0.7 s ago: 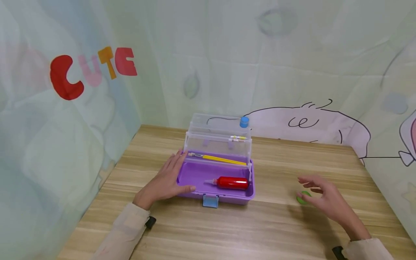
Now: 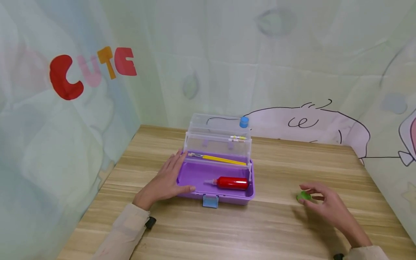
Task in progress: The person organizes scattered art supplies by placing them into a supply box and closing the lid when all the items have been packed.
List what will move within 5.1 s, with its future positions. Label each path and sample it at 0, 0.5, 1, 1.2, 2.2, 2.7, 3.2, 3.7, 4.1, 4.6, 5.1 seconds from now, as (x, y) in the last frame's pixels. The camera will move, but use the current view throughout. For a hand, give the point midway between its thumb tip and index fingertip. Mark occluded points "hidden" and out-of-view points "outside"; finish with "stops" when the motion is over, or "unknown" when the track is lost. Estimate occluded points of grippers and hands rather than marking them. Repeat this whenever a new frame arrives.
small green paint jar: (304, 196) (303, 197) (304, 196) (304, 197) (303, 194) (299, 187) (295, 179) (289, 170) (285, 163) (279, 153) (270, 144)
right hand: (289, 192) (290, 191) (289, 193) (290, 193) (290, 192) (287, 184) (283, 177) (277, 169) (273, 162) (266, 152) (258, 144)

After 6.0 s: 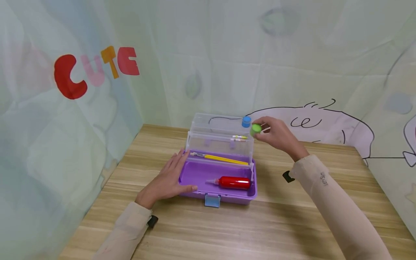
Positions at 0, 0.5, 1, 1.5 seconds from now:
small green paint jar: (255, 130) (247, 123) (243, 120) (240, 118)
right hand: (244, 131) (237, 125) (233, 121) (229, 120)

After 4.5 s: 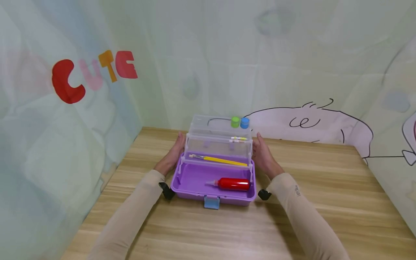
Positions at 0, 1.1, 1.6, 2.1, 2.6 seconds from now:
left hand: (179, 132) (180, 133) (178, 130) (176, 126) (172, 121)
right hand: (244, 136) (247, 136) (249, 132) (250, 128) (253, 124)

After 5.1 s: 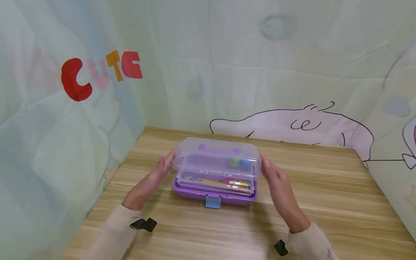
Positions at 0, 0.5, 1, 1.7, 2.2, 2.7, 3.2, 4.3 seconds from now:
left hand: (163, 150) (165, 157) (165, 162) (174, 162) (193, 150) (203, 145) stops
right hand: (254, 157) (255, 164) (254, 169) (247, 173) (230, 186) (222, 188) (214, 186) (208, 182)

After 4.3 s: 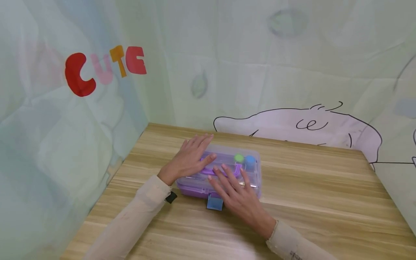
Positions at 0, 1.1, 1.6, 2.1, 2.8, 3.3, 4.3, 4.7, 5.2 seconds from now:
left hand: (207, 145) (207, 145) (207, 145) (207, 145) (207, 146) (207, 146) (209, 173) (209, 178) (208, 178)
right hand: (212, 181) (209, 187) (209, 190) (209, 191) (207, 195) (207, 196) (225, 177) stops

